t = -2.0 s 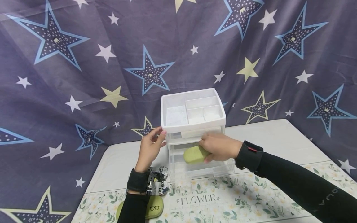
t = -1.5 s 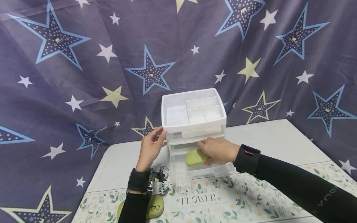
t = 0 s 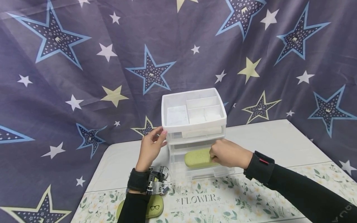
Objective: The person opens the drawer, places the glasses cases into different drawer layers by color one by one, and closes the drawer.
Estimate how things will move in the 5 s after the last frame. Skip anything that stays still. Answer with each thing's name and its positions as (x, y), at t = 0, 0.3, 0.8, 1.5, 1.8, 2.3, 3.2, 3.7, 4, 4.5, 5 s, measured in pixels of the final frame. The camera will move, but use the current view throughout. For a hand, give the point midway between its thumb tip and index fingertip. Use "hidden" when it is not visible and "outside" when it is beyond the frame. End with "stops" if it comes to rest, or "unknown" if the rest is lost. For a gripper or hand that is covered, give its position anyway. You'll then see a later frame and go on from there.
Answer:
green glasses case: (205, 157) (204, 156) (204, 152) (203, 149) stops
left hand: (159, 129) (159, 129) (159, 129) (159, 129) (159, 129) (159, 128) (159, 129) (159, 129) (159, 130) (158, 142) (152, 154)
right hand: (207, 160) (207, 159) (205, 154) (205, 150) (203, 151) (208, 137) (218, 122) stops

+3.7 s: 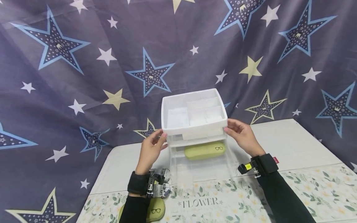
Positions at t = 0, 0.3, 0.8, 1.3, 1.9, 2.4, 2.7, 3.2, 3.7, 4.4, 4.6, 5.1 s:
green glasses case: (142, 211) (142, 211) (142, 211) (142, 211) (142, 211) (142, 211) (141, 211) (140, 212) (142, 214) (139, 202) (136, 194) (135, 174)
left hand: (159, 131) (159, 132) (158, 144) (153, 156) (154, 184) (146, 206) (142, 211) (140, 212) (143, 213) (136, 201) (134, 194) (132, 174)

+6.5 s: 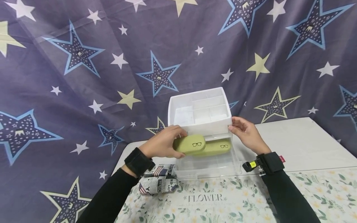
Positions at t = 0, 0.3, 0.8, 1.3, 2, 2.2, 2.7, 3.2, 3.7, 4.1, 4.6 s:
green glasses case: (184, 145) (195, 144) (207, 148) (213, 154) (214, 157) stops
left hand: (179, 146) (189, 146) (200, 149) (207, 154) (208, 158) (208, 158) (208, 159) (209, 159) (208, 157) (210, 156) (212, 163)

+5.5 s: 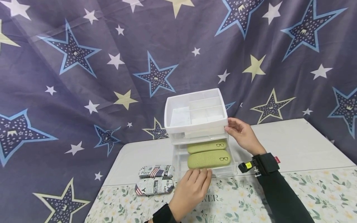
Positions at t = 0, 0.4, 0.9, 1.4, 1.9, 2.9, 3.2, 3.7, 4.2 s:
green glasses case: (209, 159) (209, 159) (209, 159) (209, 159) (209, 159) (208, 156) (208, 155) (208, 154) (207, 152)
left hand: (201, 173) (201, 172) (201, 169) (200, 169) (200, 169) (199, 167) (199, 165) (199, 164) (198, 160)

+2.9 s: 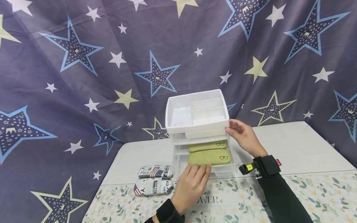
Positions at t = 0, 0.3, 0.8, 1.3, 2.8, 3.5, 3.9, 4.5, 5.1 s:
green glasses case: (209, 157) (209, 156) (209, 155) (209, 153) (208, 146) (207, 144) (207, 144) (207, 143) hidden
clear plastic drawer: (205, 160) (205, 159) (204, 158) (204, 156) (203, 152) (203, 150) (203, 149) stops
left hand: (200, 168) (200, 166) (200, 164) (199, 161) (198, 152) (196, 150) (197, 148) (198, 146) (197, 144)

